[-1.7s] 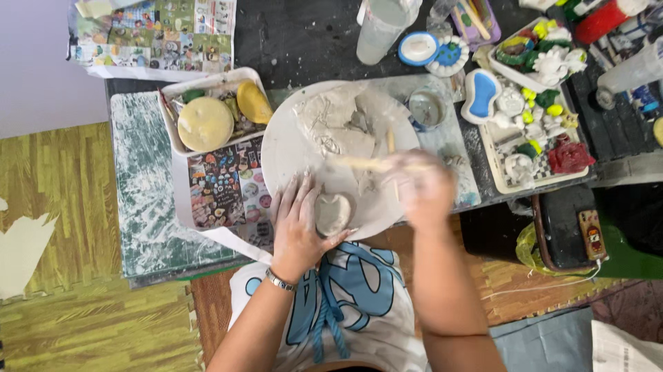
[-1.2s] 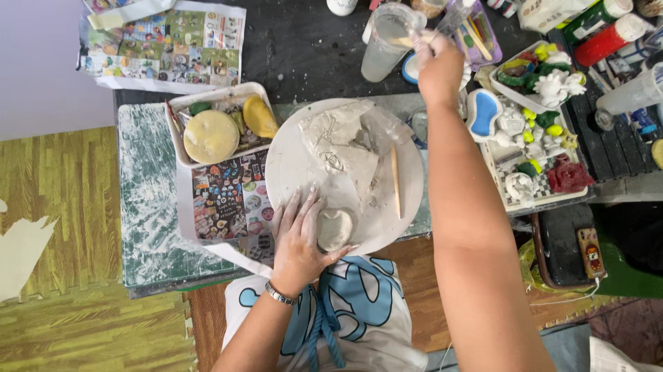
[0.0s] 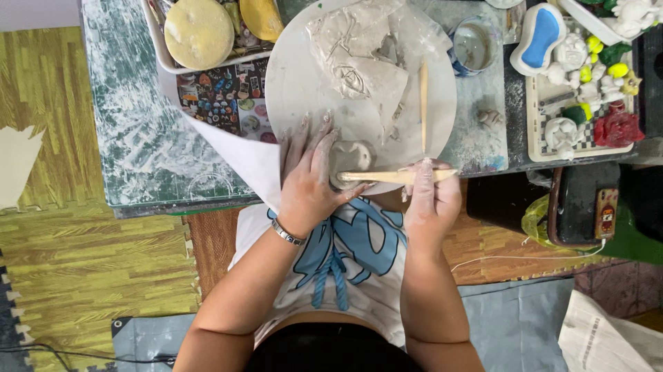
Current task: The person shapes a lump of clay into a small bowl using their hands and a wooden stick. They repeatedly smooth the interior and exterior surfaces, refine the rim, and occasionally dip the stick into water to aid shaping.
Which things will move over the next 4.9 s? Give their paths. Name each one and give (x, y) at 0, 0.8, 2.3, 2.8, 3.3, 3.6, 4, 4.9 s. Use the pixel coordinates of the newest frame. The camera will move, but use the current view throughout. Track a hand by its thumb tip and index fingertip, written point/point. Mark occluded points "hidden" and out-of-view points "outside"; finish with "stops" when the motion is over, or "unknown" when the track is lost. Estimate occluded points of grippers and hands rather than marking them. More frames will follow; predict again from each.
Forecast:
flat wooden modeling stick: (399, 177) (422, 180) (410, 190) (451, 181) (427, 187) (439, 183) (428, 178) (397, 199)
right hand: (431, 164)/(421, 168) (446, 193)/(439, 185) (428, 208)/(427, 193) (484, 197)/(479, 187) (453, 189)/(451, 183) (463, 190)/(461, 184) (456, 188)/(452, 183) (413, 219)/(410, 212)

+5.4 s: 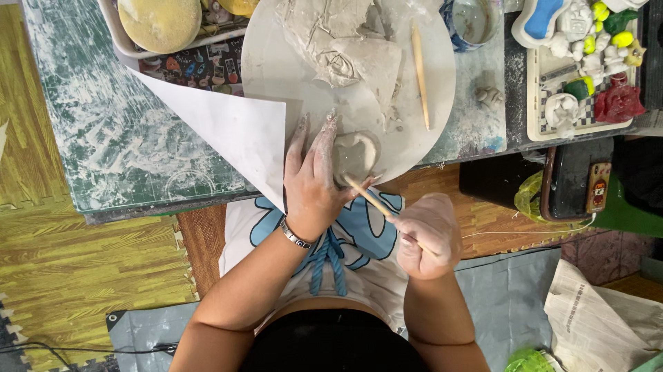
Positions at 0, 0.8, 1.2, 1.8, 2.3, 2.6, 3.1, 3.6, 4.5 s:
flat wooden modeling stick: (390, 215) (390, 213) (414, 178) (394, 188) (398, 184) (408, 184) (407, 181) (399, 194) (400, 199)
right hand: (403, 236)/(404, 232) (405, 231)/(407, 222) (453, 184)/(443, 177) (416, 207)/(407, 196) (427, 206)/(416, 190) (438, 206)/(425, 188) (434, 204)/(416, 187) (405, 220)/(410, 205) (397, 223)/(404, 206)

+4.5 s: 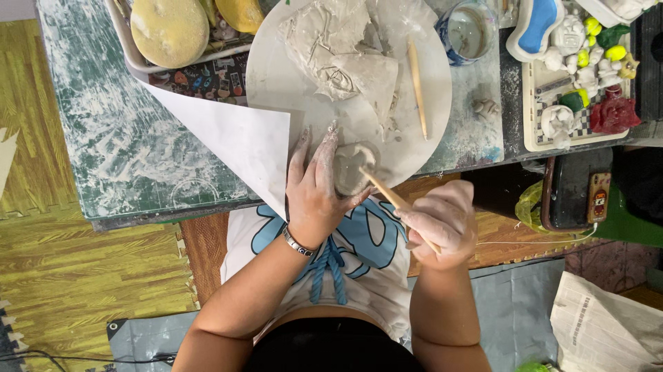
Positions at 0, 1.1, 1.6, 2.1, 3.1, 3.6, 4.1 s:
flat wooden modeling stick: (400, 207) (411, 203) (426, 181) (401, 162) (421, 150) stops
left hand: (373, 187)/(330, 134) (370, 187)/(330, 134) (372, 186)/(332, 133) (374, 199)/(324, 136) (328, 155)/(335, 131) (332, 156)/(337, 132) (333, 157)/(337, 132)
right hand: (398, 231)/(405, 213) (439, 200)/(432, 197) (462, 171)/(447, 174) (386, 182)/(390, 155) (403, 161)/(403, 125) (361, 164)/(363, 139) (362, 168)/(361, 139)

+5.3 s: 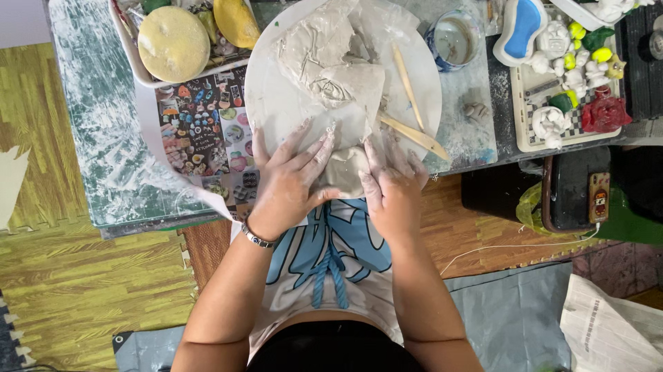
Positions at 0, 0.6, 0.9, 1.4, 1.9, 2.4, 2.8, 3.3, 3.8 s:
flat wooden modeling stick: (414, 135) (414, 135) (414, 135) (414, 135) (438, 127) (529, 77) outside (474, 114) (401, 182)
small gray clay bowl: (348, 170) (350, 171) (351, 171) (354, 168) (362, 172) (333, 166) (335, 170) (335, 164) (335, 162)
left hand: (343, 195)/(334, 140) (336, 183)/(334, 139) (337, 179)/(334, 140) (357, 212)/(333, 131) (373, 197)/(369, 137) (351, 194)/(327, 124) (349, 206)/(337, 135) (354, 192)/(334, 132) (352, 183)/(338, 127)
right hand: (365, 171)/(367, 140) (362, 174)/(366, 143) (367, 173)/(367, 142) (429, 151)/(458, 121) (457, 132)/(463, 122) (523, 60)/(518, 59) outside (514, 129)/(503, 114) (430, 177)/(417, 173)

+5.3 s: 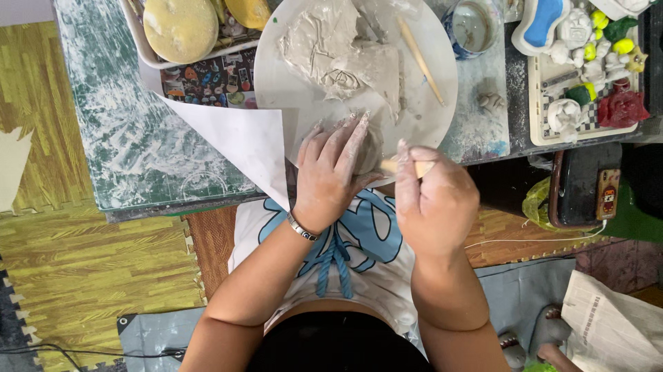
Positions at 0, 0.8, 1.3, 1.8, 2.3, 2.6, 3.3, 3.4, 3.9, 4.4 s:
flat wooden modeling stick: (409, 167) (401, 158) (454, 160) (423, 163) (440, 161) (428, 181) (408, 189) (425, 181) (406, 162) (390, 181)
small gray clay bowl: (362, 148) (362, 151) (354, 148) (349, 147) (356, 146) (354, 146) (344, 149) (341, 147) stops
left hand: (381, 177)/(362, 120) (382, 170)/(365, 122) (367, 176)/(349, 108) (361, 177)/(347, 109) (387, 164)/(347, 99) (369, 153)/(345, 99) (353, 187)/(328, 105) (351, 187)/(320, 109) (354, 178)/(323, 115) (354, 177)/(324, 115)
right hand: (406, 153)/(410, 154) (386, 141)/(393, 146) (483, 151)/(478, 151) (458, 158)/(455, 156) (469, 164)/(468, 163) (448, 191)/(437, 183) (428, 211)/(423, 196) (453, 193)/(451, 185) (427, 168)/(415, 163) (406, 190)/(405, 191)

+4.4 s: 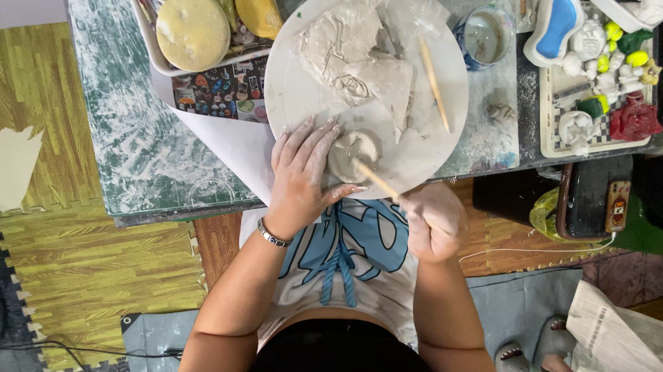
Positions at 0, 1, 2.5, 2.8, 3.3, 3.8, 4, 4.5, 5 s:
flat wooden modeling stick: (399, 197) (379, 190) (398, 180) (375, 198) (383, 195) (396, 188) (405, 182) (378, 200) (384, 192)
left hand: (362, 189)/(334, 127) (361, 189)/(333, 128) (358, 190)/(332, 127) (357, 190)/(331, 127) (359, 191)/(331, 127) (359, 190)/(332, 127) (358, 191)/(332, 127) (359, 207)/(331, 126) (356, 205)/(331, 127)
right hand: (414, 207)/(413, 208) (399, 205)/(395, 200) (414, 202)/(413, 192) (393, 219)/(385, 207) (404, 212)/(398, 201) (432, 206)/(422, 192) (432, 196)/(421, 187) (386, 212)/(389, 202) (402, 194)/(399, 190)

